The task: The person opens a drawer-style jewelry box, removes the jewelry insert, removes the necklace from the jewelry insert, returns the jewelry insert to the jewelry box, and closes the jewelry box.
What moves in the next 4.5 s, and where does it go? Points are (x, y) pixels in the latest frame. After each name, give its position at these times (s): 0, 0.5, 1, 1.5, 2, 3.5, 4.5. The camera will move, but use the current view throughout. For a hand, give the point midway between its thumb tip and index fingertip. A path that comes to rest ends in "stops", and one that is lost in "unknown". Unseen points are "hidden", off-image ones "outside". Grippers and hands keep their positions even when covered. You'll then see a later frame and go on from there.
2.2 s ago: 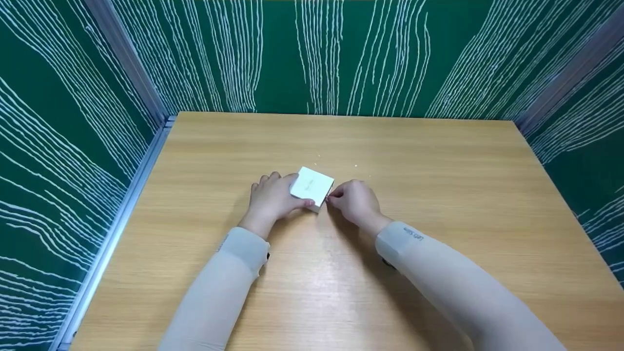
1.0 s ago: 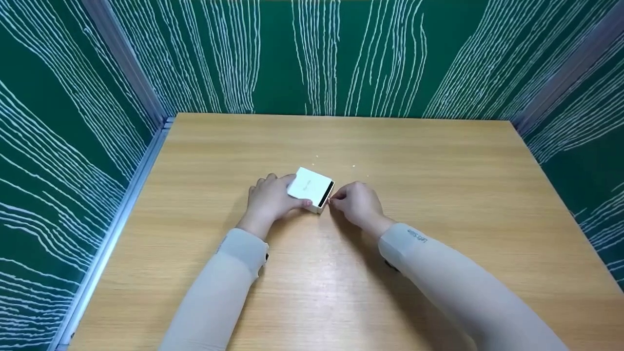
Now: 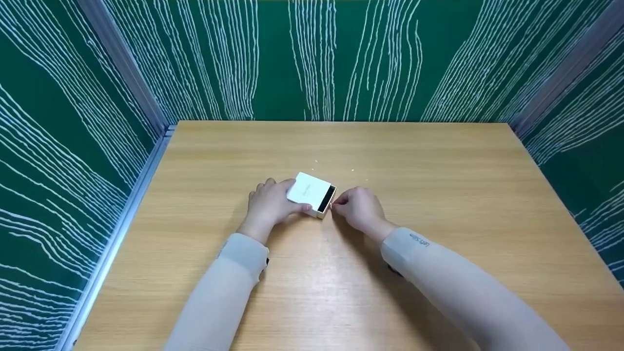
right hand: (345, 206) (347, 207) (348, 207) (351, 209) (352, 209) (357, 212) (359, 214)

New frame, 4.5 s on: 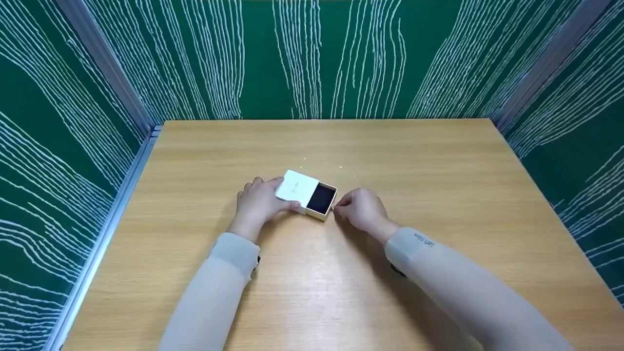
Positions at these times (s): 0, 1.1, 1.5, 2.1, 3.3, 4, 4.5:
right hand: (347, 209) (350, 209) (350, 210) (353, 210) (357, 212) stops

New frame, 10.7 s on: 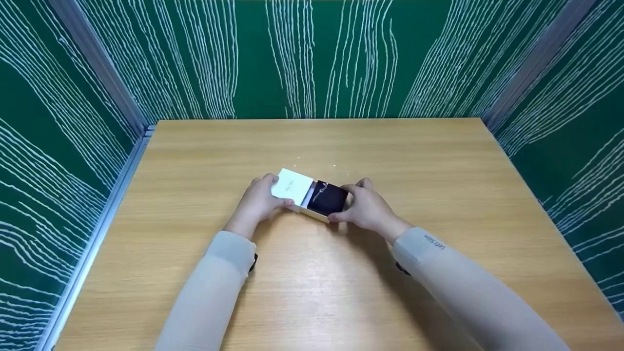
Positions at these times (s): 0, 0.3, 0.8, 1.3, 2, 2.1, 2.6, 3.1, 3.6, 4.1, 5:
black square jewelry insert: (328, 199) (329, 198) (332, 195) (339, 186) (340, 184) (340, 185) (337, 187) (333, 191) (328, 197) stops
thin silver necklace with pendant: (322, 189) (324, 188) (326, 184) (332, 175) (333, 174) (332, 174) (329, 177) (326, 180) (318, 186) (315, 186) (310, 190)
left hand: (296, 186) (297, 187) (296, 187) (297, 187) (300, 188) (299, 187) (299, 186) (313, 177) (325, 179) (331, 183) (321, 181)
right hand: (347, 201) (348, 201) (352, 200) (359, 190) (360, 188) (360, 189) (357, 191) (354, 192) (346, 199) stops

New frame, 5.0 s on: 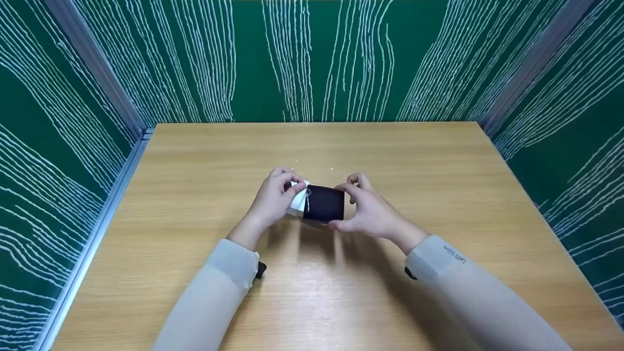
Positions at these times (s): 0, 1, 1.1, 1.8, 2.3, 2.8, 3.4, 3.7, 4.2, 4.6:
black square jewelry insert: (324, 204) (338, 199) (340, 200) (353, 198) (360, 199) (371, 200) (373, 203) (374, 206) (374, 210) (373, 213)
thin silver necklace with pendant: (307, 193) (311, 194) (312, 194) (319, 196) (323, 197) (331, 198) (332, 208) (330, 213) (328, 214) (319, 215)
left hand: (318, 184) (311, 179) (312, 179) (315, 183) (318, 185) (323, 188) (320, 195) (319, 198) (317, 203) (316, 206)
right hand: (343, 205) (357, 203) (359, 203) (373, 202) (379, 203) (389, 205) (393, 208) (394, 210) (393, 214) (391, 218)

